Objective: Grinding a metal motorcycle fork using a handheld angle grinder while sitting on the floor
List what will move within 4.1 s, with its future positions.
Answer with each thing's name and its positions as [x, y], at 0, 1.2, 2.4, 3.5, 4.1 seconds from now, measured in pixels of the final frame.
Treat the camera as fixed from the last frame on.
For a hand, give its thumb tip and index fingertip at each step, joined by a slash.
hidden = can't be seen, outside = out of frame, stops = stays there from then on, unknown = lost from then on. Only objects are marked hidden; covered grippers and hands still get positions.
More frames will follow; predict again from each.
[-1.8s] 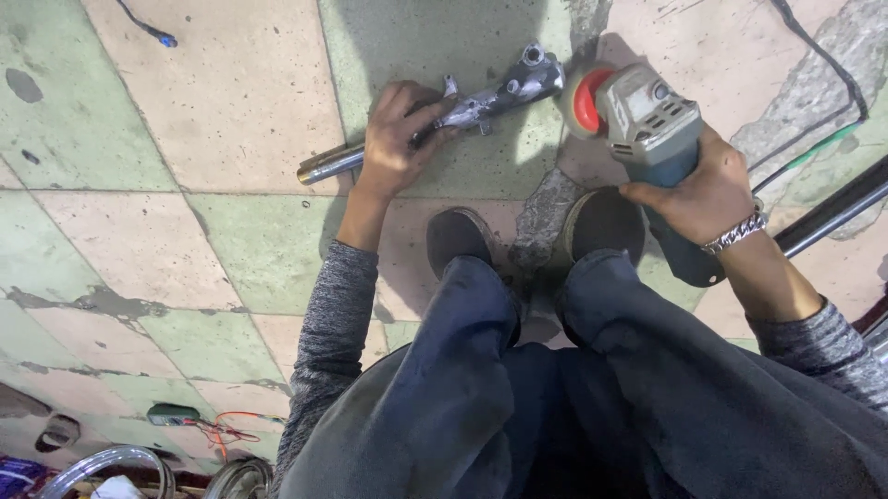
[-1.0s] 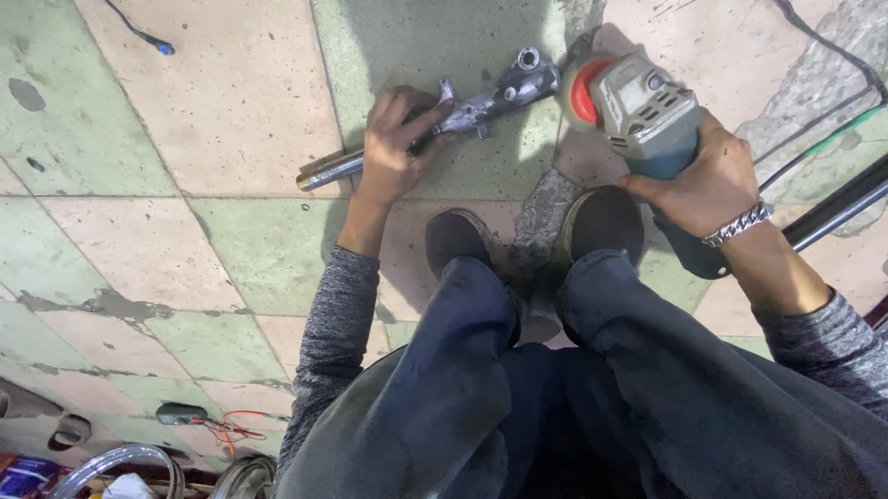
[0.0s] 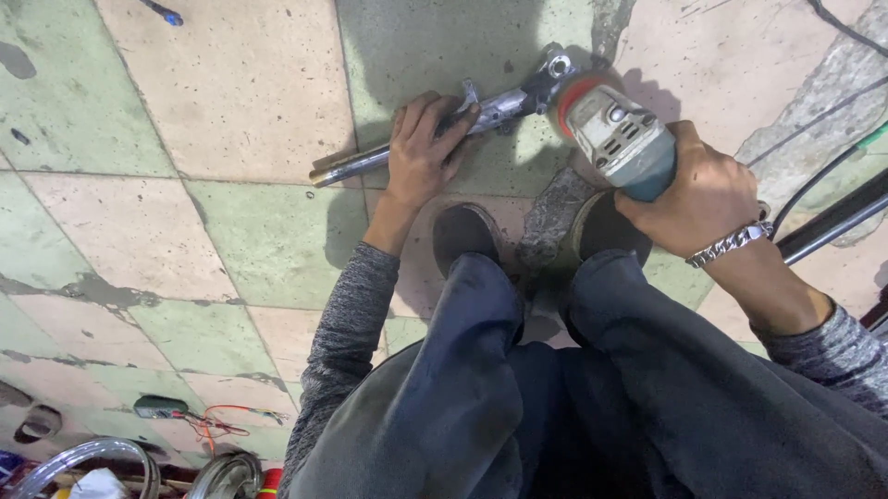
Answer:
angle grinder with red wire brush: [627, 144] [614, 183] [608, 188] [611, 178] [618, 163]
silver motorcycle fork leg: [450, 128] [502, 141] stops
left hand: [468, 137]/[477, 107] [449, 205]/[447, 184] [453, 203]/[452, 174] [456, 201]/[454, 182] [455, 203]/[451, 181]
right hand: [629, 186]/[673, 133] [585, 231]/[635, 184] [580, 235]/[630, 188] [582, 225]/[635, 173] [583, 209]/[634, 166]

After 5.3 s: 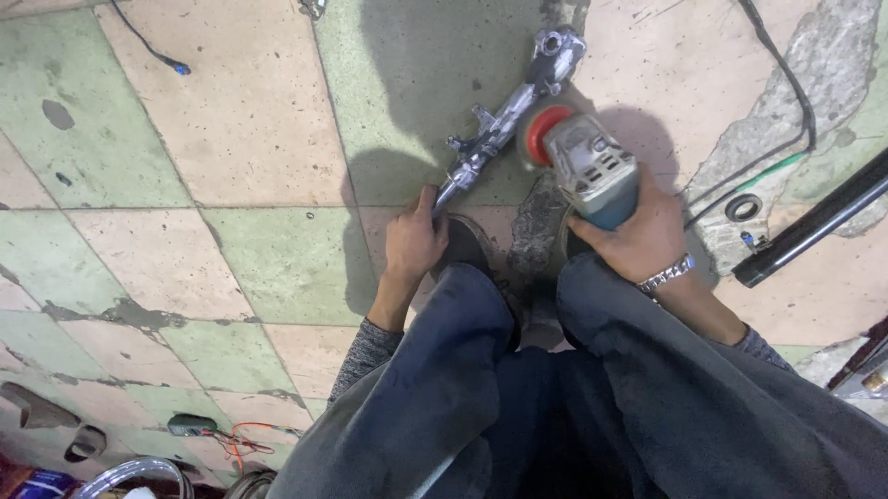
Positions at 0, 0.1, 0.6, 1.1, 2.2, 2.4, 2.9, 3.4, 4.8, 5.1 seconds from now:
angle grinder with red wire brush: [599, 172] [606, 173] [612, 172] [649, 168] [622, 168] [608, 175] [612, 182] [621, 178] [630, 176] [633, 179]
left hand: [437, 214]/[434, 190] [435, 213]/[433, 189] [437, 217]/[433, 190] [431, 210]/[425, 188] [414, 181]/[407, 177] [413, 181]/[407, 179] [416, 190]/[408, 176] stops
right hand: [566, 216]/[620, 177] [572, 218]/[629, 179] [578, 216]/[636, 175] [623, 225]/[673, 163] [598, 219]/[650, 181] [592, 229]/[644, 174] [612, 227]/[654, 166] [617, 226]/[669, 161] [612, 233]/[659, 175] [616, 236]/[663, 179]

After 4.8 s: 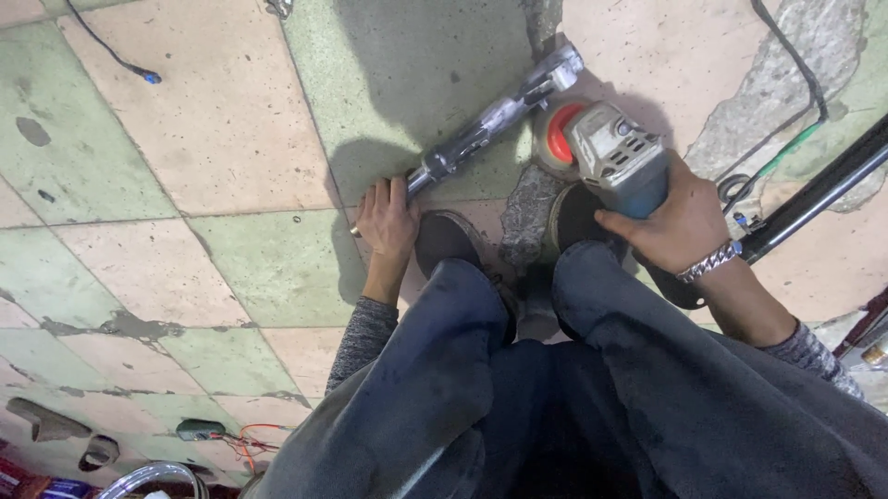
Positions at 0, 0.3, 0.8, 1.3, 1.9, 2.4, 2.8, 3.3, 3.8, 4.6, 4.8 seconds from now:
angle grinder with red wire brush: [622, 159] [625, 162] [625, 164] [640, 158] [570, 171] [567, 179] [567, 185] [572, 175] [578, 166] [544, 186] [541, 189]
silver motorcycle fork leg: [462, 148] [464, 150] [464, 148] [464, 147] [478, 143] [480, 139] [481, 137] [483, 137] stops
left hand: [406, 191]/[399, 180] [406, 192]/[400, 179] [409, 193]/[402, 180] [405, 191]/[400, 180] [426, 201]/[423, 199] [428, 201]/[426, 196] [428, 199]/[427, 193] [431, 200]/[429, 193] [437, 206]/[434, 195] [438, 203]/[435, 190] [437, 202]/[435, 187]
right hand: [606, 219]/[650, 157] [610, 222]/[655, 161] [608, 227]/[649, 170] [613, 211]/[648, 162] [556, 222]/[599, 171] [554, 229]/[596, 181] [552, 232]/[592, 181] [556, 225]/[601, 174] [563, 217]/[611, 170] [552, 235]/[584, 186] [546, 236]/[579, 184]

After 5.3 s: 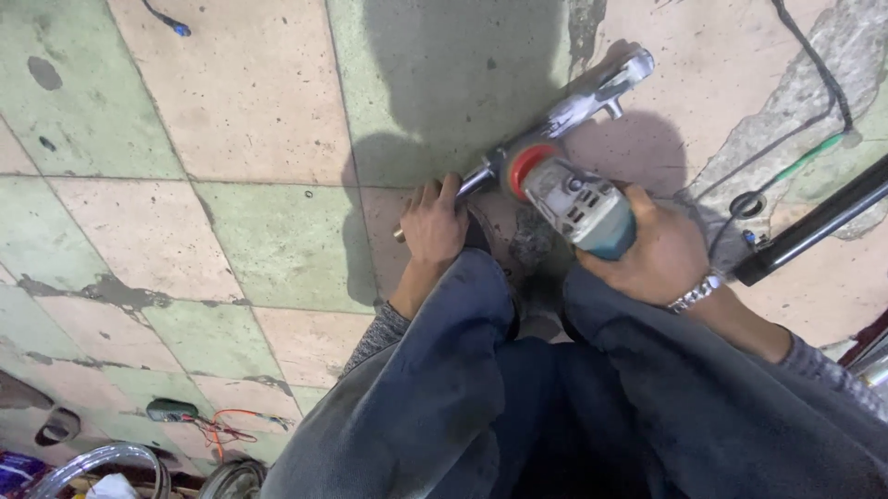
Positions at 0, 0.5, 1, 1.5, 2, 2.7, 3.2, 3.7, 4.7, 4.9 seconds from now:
angle grinder with red wire brush: [583, 209] [599, 213] [643, 199] [649, 198] [632, 199] [625, 180] [607, 186] [608, 185] [610, 185] [616, 181]
silver motorcycle fork leg: [520, 150] [526, 154] [502, 117] [503, 119] [511, 132] [514, 136] stops
left hand: [455, 195]/[455, 185] [455, 196]/[453, 175] [437, 183]/[430, 155] [426, 167]/[425, 149] [434, 156]/[424, 160] [436, 168]/[426, 166] [434, 174]/[428, 170] stops
right hand: [581, 252]/[622, 200] [605, 260]/[632, 199] [638, 255]/[683, 194] [638, 252]/[686, 195] [630, 252]/[666, 195] [620, 230]/[661, 169] [606, 236]/[645, 177] [606, 236]/[646, 176] [609, 234]/[648, 174] [613, 232]/[658, 168]

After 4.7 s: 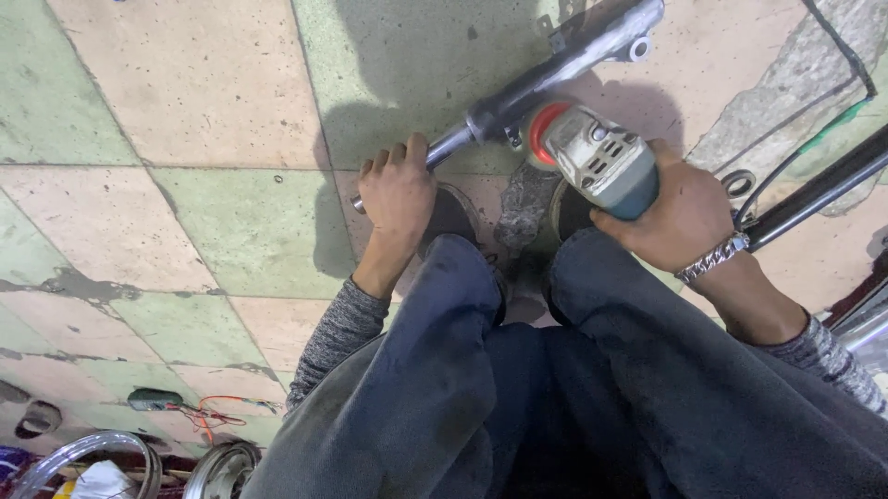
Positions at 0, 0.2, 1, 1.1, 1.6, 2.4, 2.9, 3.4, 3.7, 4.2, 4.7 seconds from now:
angle grinder with red wire brush: [605, 162] [611, 158] [586, 174] [582, 176] [566, 193] [577, 187] [581, 184] [650, 124] [576, 203] [747, 131] [686, 93]
silver motorcycle fork leg: [506, 107] [506, 107] [508, 106] [507, 105] [507, 105] [508, 102] [510, 103] [513, 101] [528, 87] [475, 70] [504, 41]
left hand: [418, 154]/[415, 146] [420, 156]/[415, 149] [414, 152]/[420, 156] [415, 153]/[420, 156] [416, 153]/[422, 156] [414, 151]/[421, 156] [421, 150]/[425, 154] [429, 166]/[426, 156] [431, 145]/[427, 134] [381, 33]/[402, 1] [437, 3]/outside
right hand: [602, 216]/[645, 151] [607, 213]/[656, 144] [582, 222]/[626, 170] [579, 224]/[622, 171] [570, 241]/[606, 185] [579, 236]/[617, 179] [577, 232]/[621, 178] [638, 166]/[704, 110] [594, 254]/[612, 179] [696, 211]/[772, 143] [667, 174]/[752, 89]

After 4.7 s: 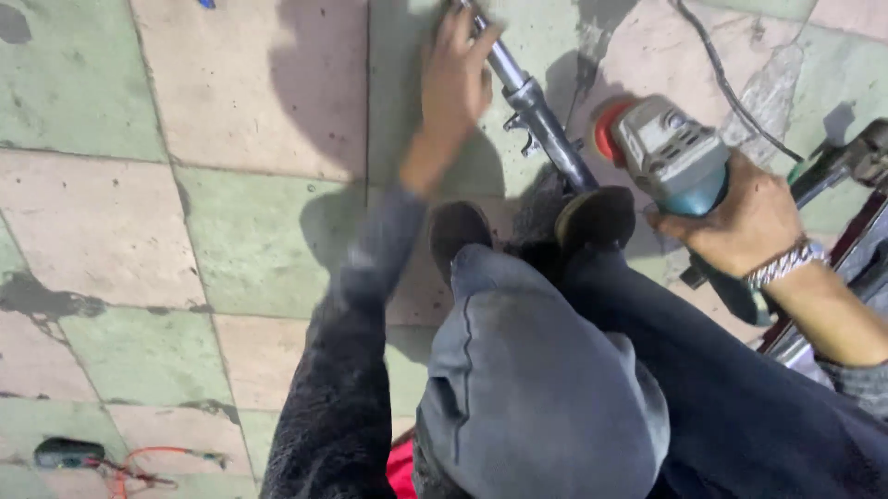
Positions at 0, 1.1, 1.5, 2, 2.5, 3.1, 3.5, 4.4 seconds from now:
angle grinder with red wire brush: [676, 161] [635, 210] [639, 210] [641, 204] [645, 205] [644, 199] [651, 201] [665, 194]
silver motorcycle fork leg: [530, 108] [588, 95] stops
left hand: [479, 72]/[500, 22] [653, 255]/[663, 232] [655, 259]/[666, 228] [656, 255]/[664, 231] [655, 259]/[665, 217] [655, 252]/[661, 220] [662, 254]/[668, 221] [670, 255]/[676, 228]
right hand: [663, 220]/[722, 162] [642, 252]/[666, 207] [642, 253]/[662, 212] [644, 250]/[662, 212] [646, 248]/[674, 215] [654, 235]/[689, 196] [657, 242]/[690, 202] [657, 233]/[690, 200]

